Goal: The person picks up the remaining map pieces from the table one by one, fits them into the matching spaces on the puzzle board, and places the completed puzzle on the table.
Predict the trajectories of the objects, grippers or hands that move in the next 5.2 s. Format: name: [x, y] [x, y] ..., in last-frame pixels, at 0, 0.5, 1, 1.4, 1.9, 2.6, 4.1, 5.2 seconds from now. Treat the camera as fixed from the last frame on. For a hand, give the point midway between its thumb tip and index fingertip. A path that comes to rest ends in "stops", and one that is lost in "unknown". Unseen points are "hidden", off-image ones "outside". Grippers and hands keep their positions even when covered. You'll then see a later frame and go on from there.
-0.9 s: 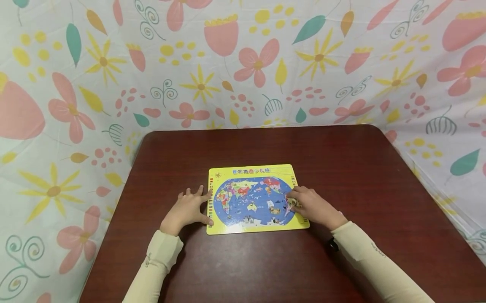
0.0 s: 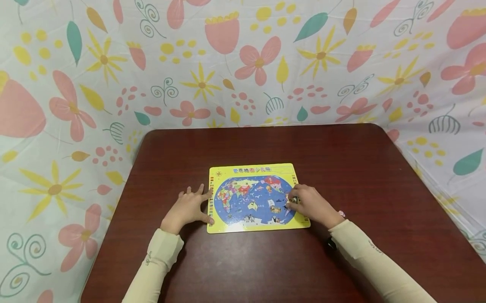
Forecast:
small colorful map puzzle piece: [294, 199] [293, 200] [299, 201] [299, 199] [316, 205] [339, 214] hidden hidden
right hand: [295, 204] [294, 205] [298, 205] [300, 203] [317, 203] [346, 211] [337, 206] [295, 197]

